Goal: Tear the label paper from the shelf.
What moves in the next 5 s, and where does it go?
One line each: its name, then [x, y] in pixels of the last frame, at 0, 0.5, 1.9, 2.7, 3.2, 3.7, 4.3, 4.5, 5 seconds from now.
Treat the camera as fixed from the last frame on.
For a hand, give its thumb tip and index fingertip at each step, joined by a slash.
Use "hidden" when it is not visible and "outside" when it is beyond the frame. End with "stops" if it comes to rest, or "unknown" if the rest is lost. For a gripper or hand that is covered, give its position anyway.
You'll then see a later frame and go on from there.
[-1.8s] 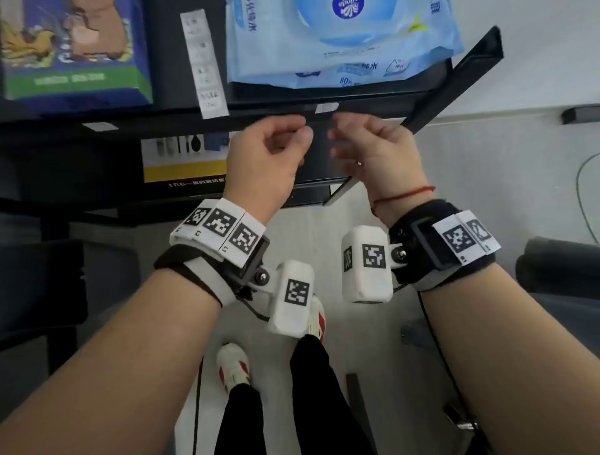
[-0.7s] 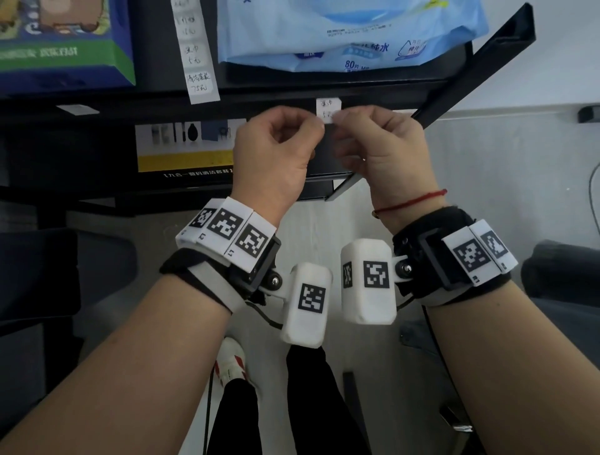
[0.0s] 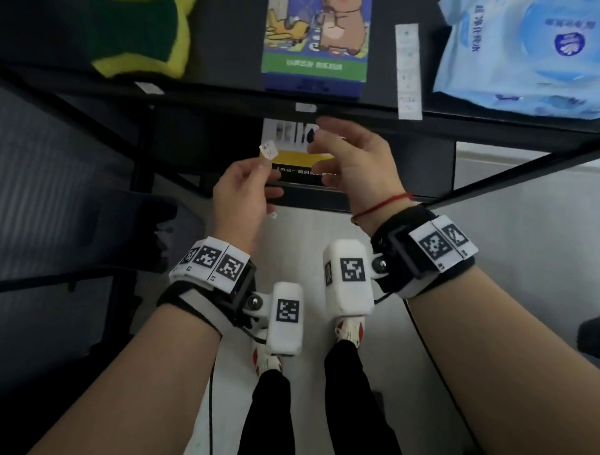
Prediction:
small white wipes price label: [269, 150] [232, 149] [174, 130] [98, 142] hidden hidden hidden hidden hidden
small white game price label: [306, 107] [306, 107] [174, 138] [102, 147] hidden hidden hidden hidden hidden
small white sponge price label: [149, 88] [149, 88] [149, 88] [149, 88] [146, 158] [246, 210] [275, 187] [280, 181] [275, 183]
left hand: [264, 158]/[269, 161] [226, 160]/[231, 158] [170, 143]/[175, 144] [94, 153]/[100, 157] [144, 161]/[160, 168] [247, 215]/[247, 218] [274, 189]/[276, 192] [276, 176]/[279, 186] [275, 179]/[276, 186]
right hand: [320, 134]/[317, 126] [309, 116]/[310, 120] [216, 141]/[214, 147] [155, 96]/[162, 103] [160, 164]/[159, 169] [294, 214]/[292, 215] [294, 186]/[293, 187] stops

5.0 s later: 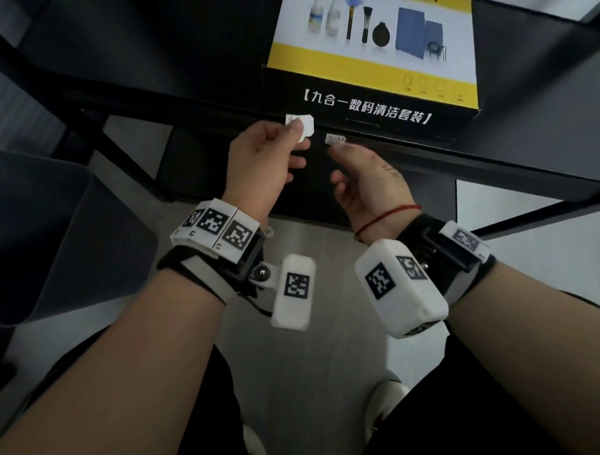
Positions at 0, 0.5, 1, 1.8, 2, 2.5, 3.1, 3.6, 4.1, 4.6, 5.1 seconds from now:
small white sponge price label: [299, 127] [302, 136] [298, 142] [224, 150] [203, 153] [225, 160] [117, 160] hidden hidden hidden hidden
small white cleaning kit price label: [335, 140] [335, 142] [321, 131] hidden hidden hidden hidden hidden hidden hidden hidden
left hand: [299, 119]/[299, 134] [300, 132]/[302, 139] [284, 122]/[301, 139] [212, 125]/[231, 149] [207, 152]/[220, 162] [224, 156]/[238, 161] [132, 148]/[116, 147] [3, 222]/outside [9, 203]/[10, 192] [114, 90]/[135, 88] unknown
right hand: [334, 147]/[337, 146] [332, 145]/[331, 149] [324, 139]/[326, 144] [225, 148]/[223, 149] [208, 171]/[217, 159] [229, 158]/[226, 149] [186, 151]/[196, 116] [134, 201]/[131, 177] [163, 181]/[161, 162] [183, 108]/[178, 93] unknown

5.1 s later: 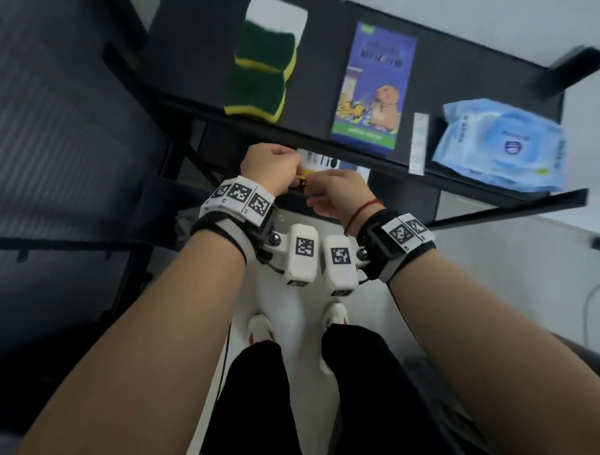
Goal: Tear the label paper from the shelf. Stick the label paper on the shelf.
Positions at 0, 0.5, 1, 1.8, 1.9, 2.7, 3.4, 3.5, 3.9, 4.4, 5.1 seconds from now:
long white label strip: [419, 144] [419, 144] [419, 144] [411, 152] [404, 156] [249, 219] [257, 189] [255, 190] [251, 174] [259, 184] [261, 190]
white handwritten sponge sticker: hidden hidden hidden hidden hidden [239, 182] [254, 167] [254, 170] [251, 161] [261, 173] [266, 179]
left hand: [298, 156]/[304, 163] [418, 148]/[415, 155] [420, 152]/[417, 162] [304, 201]/[308, 208] [274, 229]/[276, 233] [247, 201]/[251, 204] [257, 179]/[257, 180] [254, 180]/[255, 180] [249, 170]/[250, 166] [259, 181]/[262, 174] [267, 183]/[265, 176]
right hand: [310, 181]/[307, 182] [428, 172]/[419, 186] [422, 174]/[424, 177] [417, 172]/[411, 181] [410, 176]/[409, 182] [263, 215]/[263, 221] [261, 179]/[261, 185] [260, 178]/[259, 184] [256, 170]/[257, 175] [261, 174]/[263, 169] [267, 178]/[267, 178]

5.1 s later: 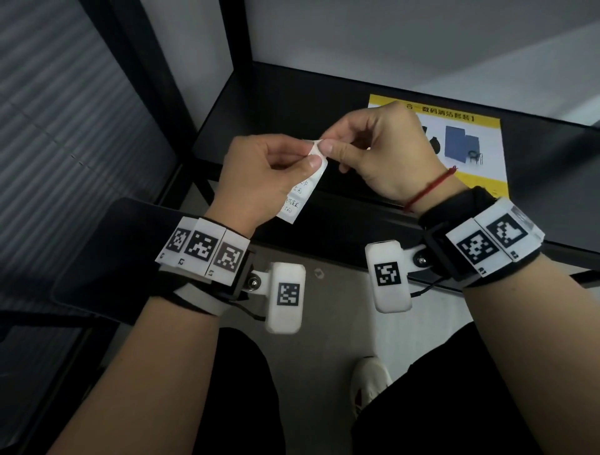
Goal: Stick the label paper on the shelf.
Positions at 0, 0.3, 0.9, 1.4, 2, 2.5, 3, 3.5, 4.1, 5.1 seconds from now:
long white label strip: [304, 183] [304, 183] [302, 172] [286, 157] [287, 153] [255, 52] outside outside outside outside
white handwritten sponge sticker: [318, 148] [317, 125] [286, 138] [297, 120] [308, 117] outside outside outside outside outside
left hand: [320, 157]/[315, 146] [307, 170]/[301, 154] [305, 145]/[315, 137] [292, 116]/[306, 118] [298, 108]/[306, 108] outside outside outside outside outside
right hand: [320, 144]/[320, 146] [327, 112]/[326, 118] [290, 133]/[296, 132] [303, 115]/[307, 117] [316, 109]/[319, 115] outside outside outside outside outside

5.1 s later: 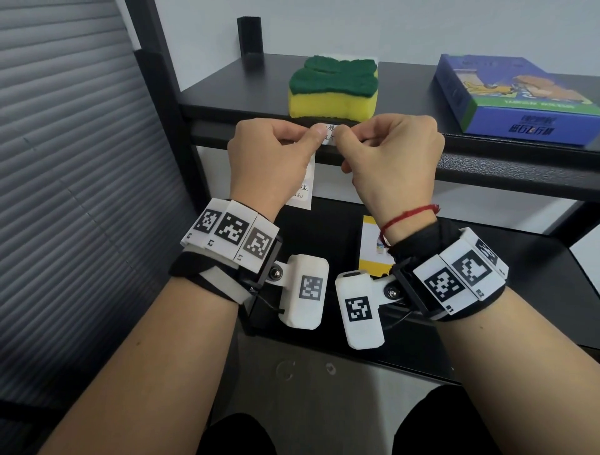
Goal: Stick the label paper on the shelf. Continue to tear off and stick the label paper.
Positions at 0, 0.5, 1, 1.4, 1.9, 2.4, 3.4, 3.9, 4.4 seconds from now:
long white label strip: [305, 182] [301, 183] [296, 184] [303, 199] [373, 258] [397, 270] [410, 266] [419, 263] [447, 259]
white handwritten game sticker: hidden hidden hidden hidden [374, 238] [399, 257] [425, 250] [428, 246] [477, 219]
left hand: [324, 119]/[318, 132] [324, 120]/[315, 135] [320, 124]/[312, 135] [313, 146]/[318, 159] [368, 227]/[390, 226] [389, 270]/[405, 241] [409, 261]/[421, 232] [426, 235]/[427, 232] [487, 232]/[479, 225]
right hand: [342, 119]/[339, 143] [342, 121]/[343, 146] [343, 124]/[344, 150] [346, 135]/[348, 160] [382, 234]/[386, 244] [405, 260]/[407, 270] [425, 250]/[424, 234] [436, 247]/[434, 243] [491, 216]/[479, 204]

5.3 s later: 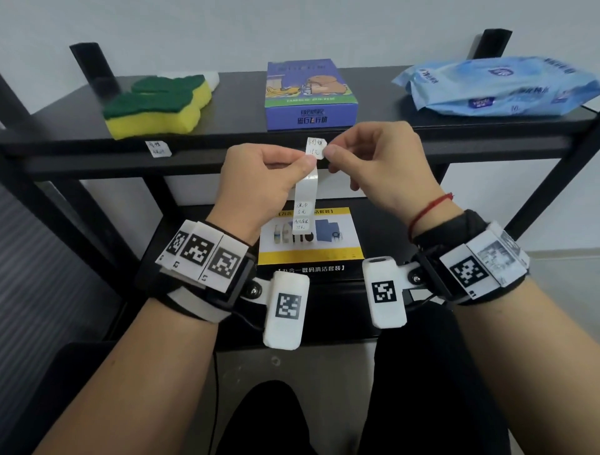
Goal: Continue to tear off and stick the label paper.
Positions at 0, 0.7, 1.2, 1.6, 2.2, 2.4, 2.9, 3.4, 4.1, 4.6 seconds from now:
long white label strip: [306, 192] [299, 190] stops
left hand: [314, 157]/[312, 156] [304, 135]/[304, 150] [305, 134]/[305, 151] [307, 132]/[307, 157] [306, 130]/[305, 159] [306, 129]/[303, 161] [306, 130]/[303, 161] [301, 134]/[298, 153] [301, 146]/[297, 153] [304, 147]/[300, 148]
right hand: [326, 146]/[330, 154] [318, 134]/[320, 152] [318, 135]/[320, 152] [320, 134]/[320, 151] [317, 131]/[318, 151] [317, 129]/[320, 152] [318, 128]/[326, 159] [316, 135]/[327, 159] [318, 137]/[329, 158] [316, 141]/[323, 159]

